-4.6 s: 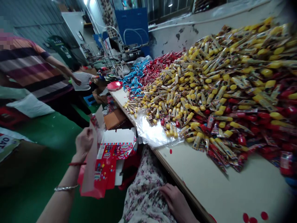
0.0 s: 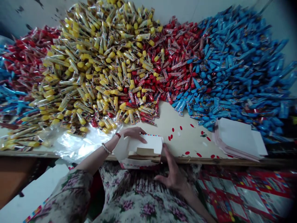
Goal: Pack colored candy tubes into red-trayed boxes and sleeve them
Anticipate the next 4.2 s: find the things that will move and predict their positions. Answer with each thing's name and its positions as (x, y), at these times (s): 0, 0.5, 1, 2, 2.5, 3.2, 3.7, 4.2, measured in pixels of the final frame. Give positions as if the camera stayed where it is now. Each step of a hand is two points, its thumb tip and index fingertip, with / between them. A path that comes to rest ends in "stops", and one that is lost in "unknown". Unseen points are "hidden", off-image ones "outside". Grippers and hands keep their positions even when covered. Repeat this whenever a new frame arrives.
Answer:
printed cardboard box with white lid: (140, 151) (140, 153) (140, 157) (143, 161) (144, 162) (144, 162) (145, 167) (145, 167)
left hand: (145, 144)/(147, 138) (121, 136)/(134, 126) unknown
right hand: (156, 174)/(165, 148) (153, 167)/(150, 162) (153, 173)/(152, 164) (142, 183)/(141, 163) (142, 184)/(137, 162) (147, 183)/(145, 172) (151, 188)/(147, 181) (153, 182)/(144, 178)

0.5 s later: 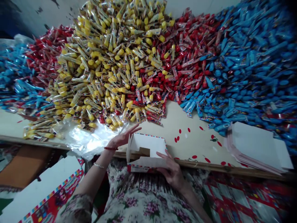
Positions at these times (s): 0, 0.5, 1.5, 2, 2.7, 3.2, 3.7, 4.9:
printed cardboard box with white lid: (146, 153) (145, 157) (148, 162) (149, 163) (150, 163) (151, 168) stops
right hand: (158, 169)/(155, 163) (158, 176)/(158, 167) (146, 183)/(146, 163) (146, 184)/(142, 162) (151, 184)/(149, 173) (155, 189)/(151, 183) (157, 184)/(149, 179) (152, 177)/(142, 167)

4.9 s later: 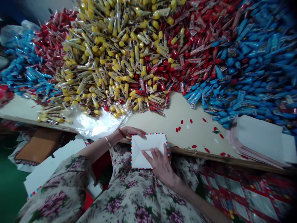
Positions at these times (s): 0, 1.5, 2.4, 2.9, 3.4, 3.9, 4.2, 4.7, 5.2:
printed cardboard box with white lid: (149, 151) (152, 112) (146, 100) (146, 100) (146, 100) (148, 107) (155, 110) (156, 112) (155, 113)
red cardboard tray insert: (263, 138) (268, 130) (153, 113) (146, 119) (148, 119) (150, 120) (153, 125) (154, 129) (153, 128)
left hand: (146, 139)/(150, 140) (147, 133)/(155, 133) (140, 111)/(133, 102) (135, 118)/(125, 110) (137, 118)/(130, 111) (139, 117)/(136, 110) (144, 118)/(141, 108) (148, 117)/(146, 111) (159, 126)/(159, 116)
right hand: (152, 160)/(143, 150) (254, 133)/(252, 134) (168, 112)/(181, 99) (161, 118)/(160, 108) (162, 115)/(162, 107) (160, 117)/(163, 110) (162, 120)/(164, 116) (165, 123)/(164, 120) (170, 121)/(173, 115)

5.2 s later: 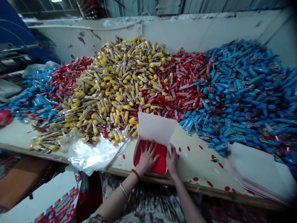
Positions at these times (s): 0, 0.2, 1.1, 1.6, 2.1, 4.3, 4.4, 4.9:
printed cardboard box with white lid: (154, 141) (157, 136) (162, 133) stops
red cardboard tray insert: (152, 157) (155, 152) (157, 150) stops
yellow candy tube: hidden hidden (112, 135) (115, 138) hidden (154, 135) (154, 136) (150, 133)
yellow candy tube: hidden hidden hidden (129, 129) hidden (158, 135) (157, 136) (155, 133)
left hand: (158, 155)/(157, 143) (161, 150)/(159, 139) (113, 147)/(118, 138) (112, 139)/(117, 137) (115, 140)/(119, 136) (155, 134)/(154, 134) (154, 136)/(154, 132) (147, 134)/(147, 131)
right hand: (169, 149)/(170, 143) (170, 145)/(170, 139) (141, 138)/(138, 132) (133, 131)/(129, 128) (122, 136)/(121, 133) (159, 136)/(154, 135) (159, 137)/(154, 135) (166, 139)/(164, 135)

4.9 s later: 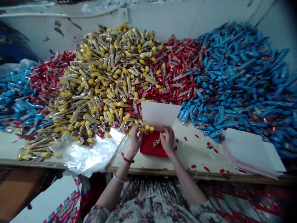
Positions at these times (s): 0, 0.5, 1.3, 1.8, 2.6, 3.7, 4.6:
yellow candy tube: (159, 140) (157, 135) (153, 133) (148, 134) (150, 132) stops
yellow candy tube: hidden hidden hidden hidden (119, 133) (119, 150) (140, 138)
yellow candy tube: hidden hidden hidden hidden (128, 140) (127, 145) (153, 138)
yellow candy tube: hidden hidden hidden hidden hidden (115, 148) (140, 144)
yellow candy tube: hidden hidden hidden hidden (132, 141) (133, 147) (157, 140)
left hand: (143, 130)/(143, 127) (142, 137)/(145, 136) (143, 138)/(147, 137) (142, 138)/(144, 132) (119, 137)/(119, 129) (124, 153)/(124, 149) (134, 142)/(144, 141)
right hand: (162, 132)/(160, 129) (159, 136)/(157, 134) (155, 135)/(151, 136) (150, 136)/(147, 135) (130, 149)/(126, 144) (126, 150)/(132, 138) (154, 139)/(158, 134)

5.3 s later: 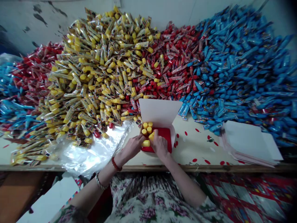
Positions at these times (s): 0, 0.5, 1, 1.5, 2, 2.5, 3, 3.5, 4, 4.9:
yellow candy tube: (145, 144) (143, 135) (125, 133) (137, 139) (141, 142) stops
yellow candy tube: (153, 138) (155, 134) (165, 137) (162, 141) (153, 143) (150, 141) (149, 139) (150, 141) stops
yellow candy tube: hidden hidden hidden hidden hidden hidden hidden (114, 115) (107, 121) (131, 155)
yellow candy tube: hidden hidden hidden hidden hidden hidden hidden hidden (114, 118) (160, 151)
left hand: (138, 142)/(145, 141) (144, 136)/(146, 132) (132, 132)/(131, 133) (139, 140)/(137, 136) (138, 146)/(146, 140) (136, 147)/(145, 145) (141, 144)/(148, 140) (117, 125)/(121, 124) (111, 127)/(115, 127) (127, 152)/(125, 151)
right hand: (151, 138)/(154, 133) (149, 137)/(151, 133) (159, 133)/(161, 131) (162, 139)/(163, 138) (152, 143)/(153, 142) (149, 142)/(151, 140) (152, 142)/(147, 139) (126, 122)/(125, 123) (117, 128)/(116, 126) (162, 150)/(161, 149)

